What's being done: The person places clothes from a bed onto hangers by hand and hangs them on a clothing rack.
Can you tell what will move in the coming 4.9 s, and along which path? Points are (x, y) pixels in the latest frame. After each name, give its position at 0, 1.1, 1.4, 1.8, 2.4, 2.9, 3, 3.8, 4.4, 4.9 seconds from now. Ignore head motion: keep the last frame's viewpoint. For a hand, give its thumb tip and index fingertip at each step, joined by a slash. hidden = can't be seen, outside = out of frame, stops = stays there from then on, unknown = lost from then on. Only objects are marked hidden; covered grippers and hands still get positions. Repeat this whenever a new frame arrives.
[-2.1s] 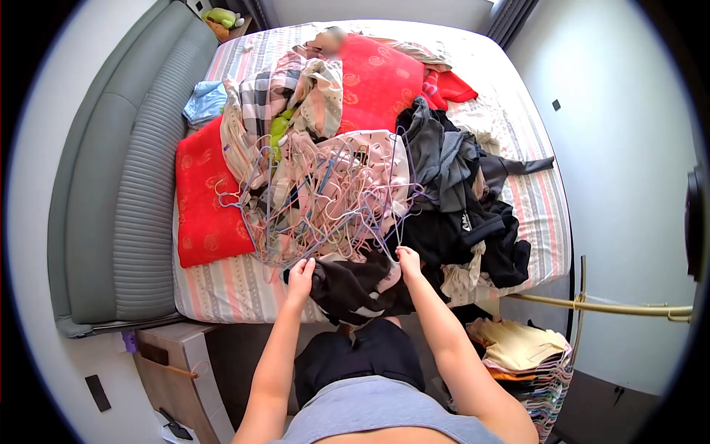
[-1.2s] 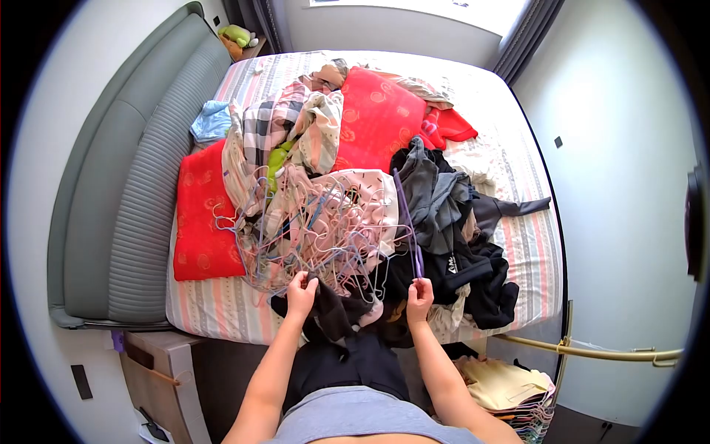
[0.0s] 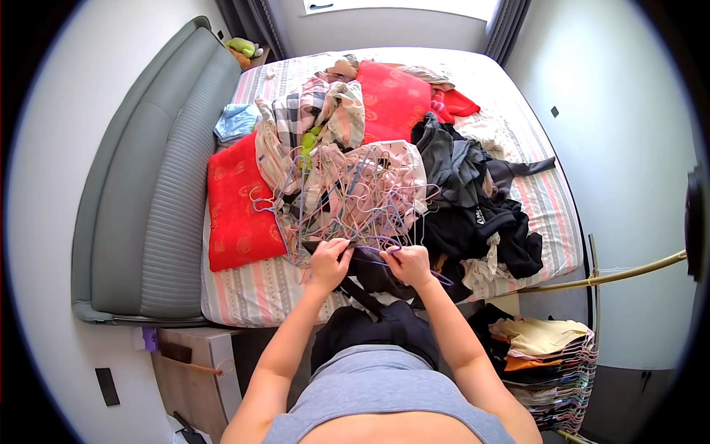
dark brown garment: (372, 275) (351, 275) (368, 278) (376, 282) (380, 274) (445, 308) (468, 326) (512, 347) (560, 322) (546, 331)
purple hanger: (388, 255) (361, 238) (378, 246) (383, 262) (393, 256) (480, 301) (504, 331) (540, 353) (583, 330) (570, 340)
left hand: (351, 248)/(349, 242) (302, 261)/(301, 259) (313, 262)/(311, 259) (317, 267)/(317, 263) (353, 263)/(351, 257) (462, 296)/(471, 287) (496, 320)/(505, 313) (537, 357)/(542, 352) (581, 332)/(580, 331) (582, 338)/(580, 337)
right hand: (383, 255)/(394, 259) (412, 260)/(413, 256) (444, 263)/(446, 255) (451, 257)/(451, 256) (426, 273)/(433, 260) (494, 330)/(494, 327) (511, 353)/(509, 353) (544, 364)/(540, 361) (586, 332)/(586, 329) (574, 338)/(572, 338)

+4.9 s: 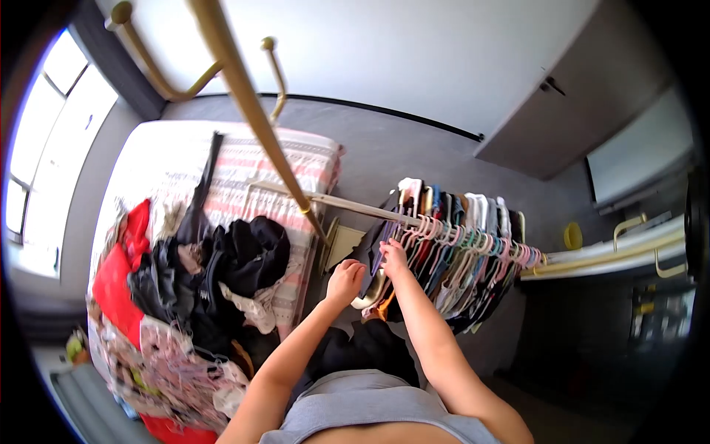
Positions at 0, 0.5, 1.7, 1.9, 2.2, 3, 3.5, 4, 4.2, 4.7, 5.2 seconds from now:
black garment with white logo: (213, 305) (213, 305) (201, 312) (204, 310) (212, 312) (234, 406) outside (236, 433) (220, 440) (217, 428) (213, 420)
pale green hanger: hidden hidden hidden hidden hidden hidden hidden hidden (194, 403) (170, 407) (175, 411)
left hand: (363, 270)/(363, 267) (301, 306)/(300, 301) (200, 327)/(201, 327) (203, 346)/(180, 343) (212, 357)/(204, 353) outside outside outside outside outside (197, 440)/(196, 440)
right hand: (381, 245)/(388, 237) (331, 281)/(329, 272) (208, 316)/(205, 315) (201, 318)/(197, 319) (204, 320)/(206, 311) (251, 413)/(248, 412) (210, 433)/(206, 434) (201, 407)/(201, 401) (196, 400)/(195, 389) (161, 387)/(164, 391) (165, 387)/(167, 391)

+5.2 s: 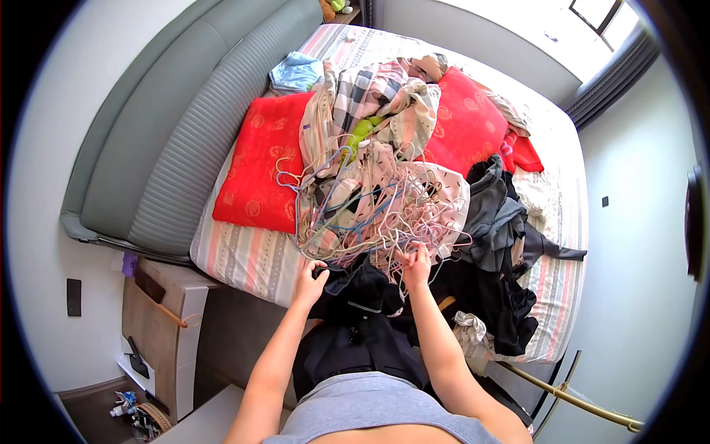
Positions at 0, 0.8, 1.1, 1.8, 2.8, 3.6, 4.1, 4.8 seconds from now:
black garment with white logo: (357, 291) (356, 291) (355, 297) (360, 298) (322, 341) (333, 403) outside (403, 436)
pale green hanger: (372, 239) (391, 214) (392, 223) (469, 214) (378, 372) (394, 432) outside (417, 434)
left hand: (327, 271)/(324, 267) (326, 260)/(319, 261) (320, 261)/(314, 261) (330, 264)/(330, 262) (274, 314)/(273, 302) (376, 429)/(379, 419) outside (382, 438)/(375, 435)
right hand: (423, 244)/(414, 243) (459, 240)/(448, 237) (454, 249)/(444, 249) (485, 280)/(475, 271) (401, 360)/(386, 362) (388, 421)/(385, 417) outside (440, 438)/(446, 436)

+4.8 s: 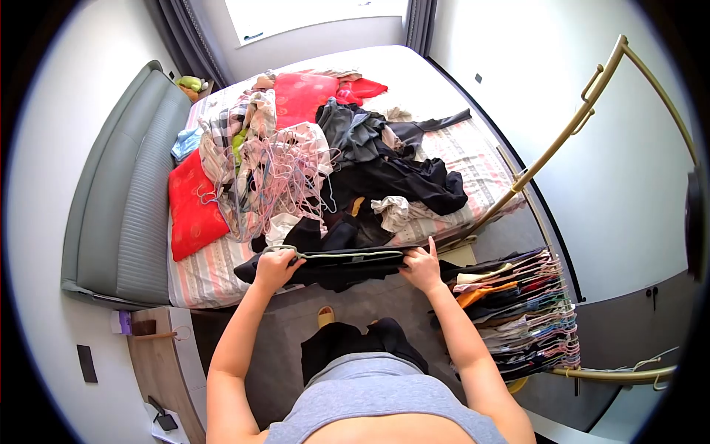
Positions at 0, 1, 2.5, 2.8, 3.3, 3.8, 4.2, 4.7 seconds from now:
black garment with white logo: (338, 266) (400, 281) (481, 234) (502, 245) (511, 255) (510, 270) (515, 276) (507, 295)
pale green hanger: (349, 256) (435, 279) (493, 228) (523, 231) (529, 254) (539, 284) (543, 280) (547, 306)
bunch of clothes on hangers: (516, 314) (516, 314) (516, 314) (516, 314) (516, 314) (543, 325) (547, 319) (555, 329)
left hand: (303, 261)/(293, 258) (419, 262)/(407, 259) (483, 223)/(485, 223) (502, 227)/(504, 226) (509, 262)/(521, 250) (519, 294)/(530, 284) (558, 262)/(561, 255) (556, 266)/(558, 258)
right hand: (401, 269)/(405, 263) (444, 293)/(449, 298) (489, 226)/(492, 224) (523, 227)/(526, 229) (528, 250)/(526, 254) (545, 295)/(548, 297) (534, 268)/(532, 264) (530, 301)/(530, 303)

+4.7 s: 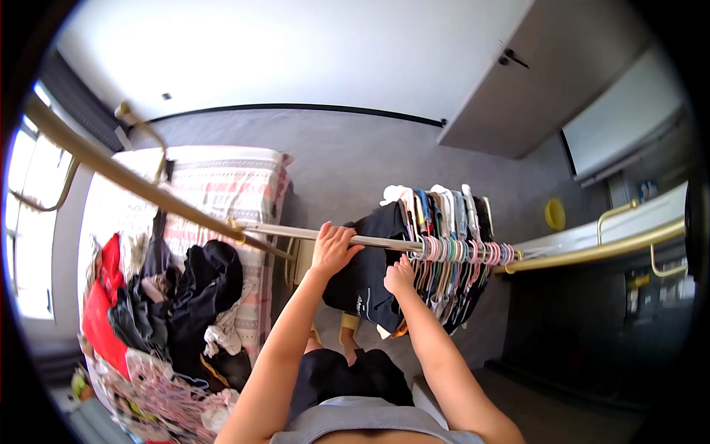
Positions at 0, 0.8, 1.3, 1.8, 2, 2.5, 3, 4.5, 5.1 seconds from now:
black garment with white logo: (366, 272) (357, 256) stops
gray pants: (139, 316) (139, 316) (139, 316) (141, 337) (145, 343) (154, 337) (176, 375) outside outside
bunch of clothes on hangers: (446, 258) (360, 332) stops
left hand: (363, 247)/(355, 234) (210, 383)/(202, 378) (158, 351)/(153, 347) (167, 357)/(172, 358) (161, 372)/(166, 371) (160, 362)/(156, 359) (166, 411)/(161, 407) outside outside
right hand: (388, 271)/(392, 267) (238, 351)/(240, 349) (190, 369)/(192, 367) (156, 339)/(168, 341) (170, 355)/(169, 351) (156, 340)/(155, 333) (174, 375)/(171, 369) outside outside

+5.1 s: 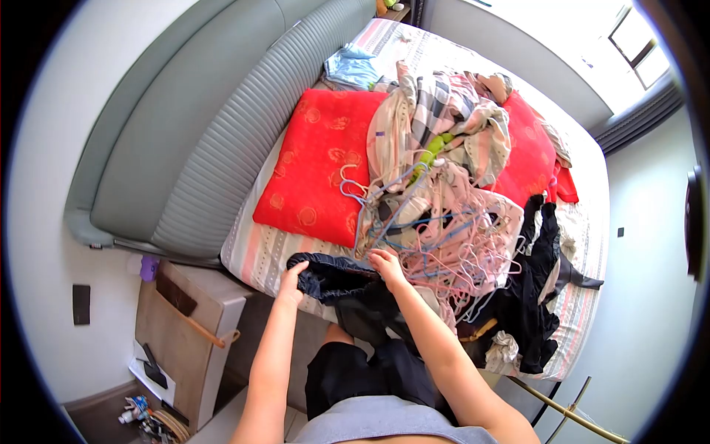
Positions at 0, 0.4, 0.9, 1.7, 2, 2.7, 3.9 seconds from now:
gray pants: (344, 291) (333, 249) (365, 275) (433, 323) (429, 330) (408, 341) outside
white hanger: (383, 194) (386, 195) (432, 202) (493, 284) (495, 285) (468, 360) outside
blue hanger: (383, 205) (390, 204) (440, 215) (460, 271) (460, 277) (458, 256) (458, 256)
left hand: (307, 264)/(308, 260) (315, 247)/(314, 241) (341, 257)/(342, 250) (405, 297)/(399, 289) (399, 305)/(393, 298) (378, 292)/(359, 285) (423, 443)/(429, 440)
right hand: (371, 256)/(369, 250) (356, 215)/(363, 209) (429, 219)/(430, 225) (511, 285)/(514, 281) (512, 288)/(514, 284) (472, 358)/(471, 355) outside/(427, 437)

